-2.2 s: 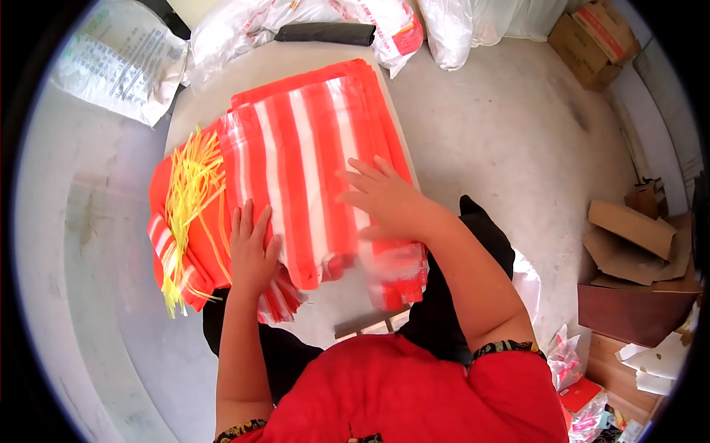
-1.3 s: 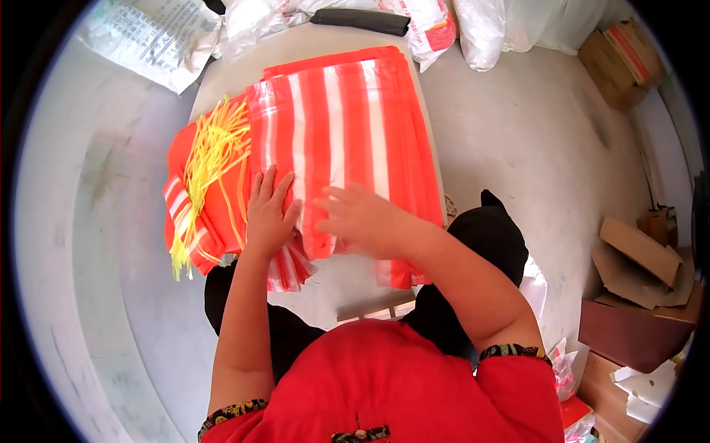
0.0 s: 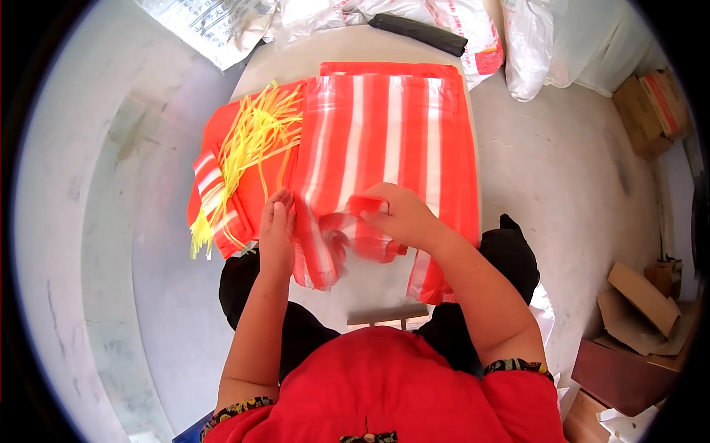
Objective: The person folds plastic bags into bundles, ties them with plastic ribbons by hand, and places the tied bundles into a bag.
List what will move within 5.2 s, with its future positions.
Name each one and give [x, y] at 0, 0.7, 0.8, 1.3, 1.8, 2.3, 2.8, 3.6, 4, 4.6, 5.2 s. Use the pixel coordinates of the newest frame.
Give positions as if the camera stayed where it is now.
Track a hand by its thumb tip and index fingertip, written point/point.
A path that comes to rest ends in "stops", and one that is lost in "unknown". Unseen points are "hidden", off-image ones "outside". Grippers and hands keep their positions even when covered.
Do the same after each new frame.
left hand: [274, 201]/[284, 188] [275, 188]/[281, 179] [281, 195]/[280, 186] [287, 256]/[279, 230] [326, 216]/[317, 188] [339, 216]/[338, 191] [339, 245]/[358, 214] [350, 247]/[366, 217] [348, 227]/[358, 211] [342, 210]/[350, 202] [351, 234]/[362, 221]
right hand: [365, 215]/[366, 202] [370, 205]/[368, 193] [369, 205]/[368, 193] [365, 227]/[362, 215] [351, 220]/[344, 211] [365, 208]/[360, 194] [387, 221]/[377, 206] [376, 237]/[377, 235] [414, 193]/[414, 184] [457, 197]/[456, 175] [450, 285]/[424, 270]

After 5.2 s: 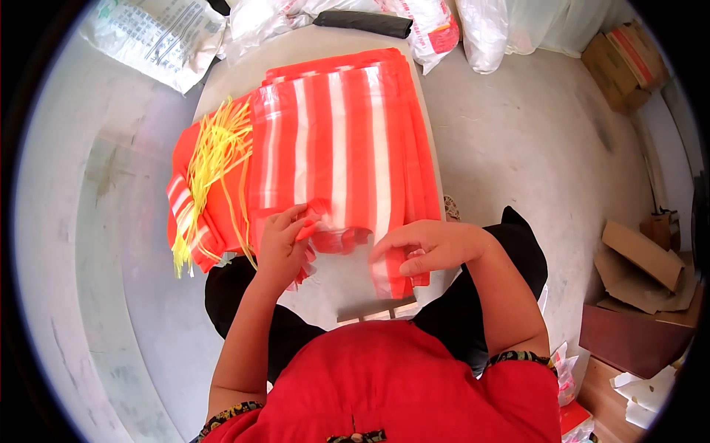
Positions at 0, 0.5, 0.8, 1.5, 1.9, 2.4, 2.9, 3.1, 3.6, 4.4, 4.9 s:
red and white striped plastic bags: [323, 152] [318, 153] [316, 153] [316, 152] [314, 153] [316, 154] [315, 153] [316, 152] [315, 151] [315, 151] [323, 168]
left hand: [305, 232]/[314, 217] [304, 244]/[318, 220] [303, 243]/[319, 220] [305, 245]/[312, 228] [308, 244]/[312, 229] [299, 248]/[310, 235] [304, 235]/[311, 223] [307, 223]/[312, 211] [313, 210]/[309, 206] [298, 221]/[303, 199] [287, 229]/[282, 228]
right hand: [401, 269]/[373, 257] [371, 220]/[343, 206] [352, 207]/[339, 207] [338, 213]/[334, 208] [320, 207]/[320, 211] [324, 198]/[321, 196] [321, 204]/[319, 201] [324, 203]/[319, 202] [329, 207]/[316, 196] [338, 214]/[319, 200] [356, 202]/[363, 203]

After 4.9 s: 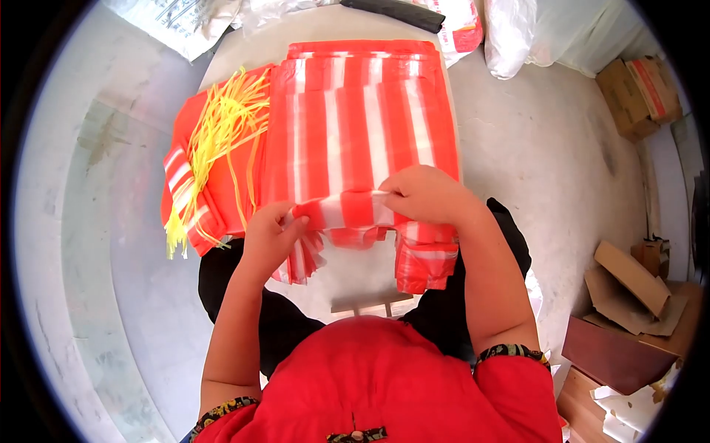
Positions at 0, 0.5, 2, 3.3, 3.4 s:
red and white striped plastic bags: [353, 157] [353, 154] [363, 162] [372, 168] [371, 169]
left hand: [304, 219]/[298, 217] [300, 194]/[288, 208] [300, 224]/[292, 201] [292, 173]/[283, 170] [293, 174]/[284, 170]
right hand: [386, 199]/[391, 200] [421, 189]/[416, 166] [441, 222]/[434, 183] [450, 175]/[446, 164] [449, 173]/[445, 161]

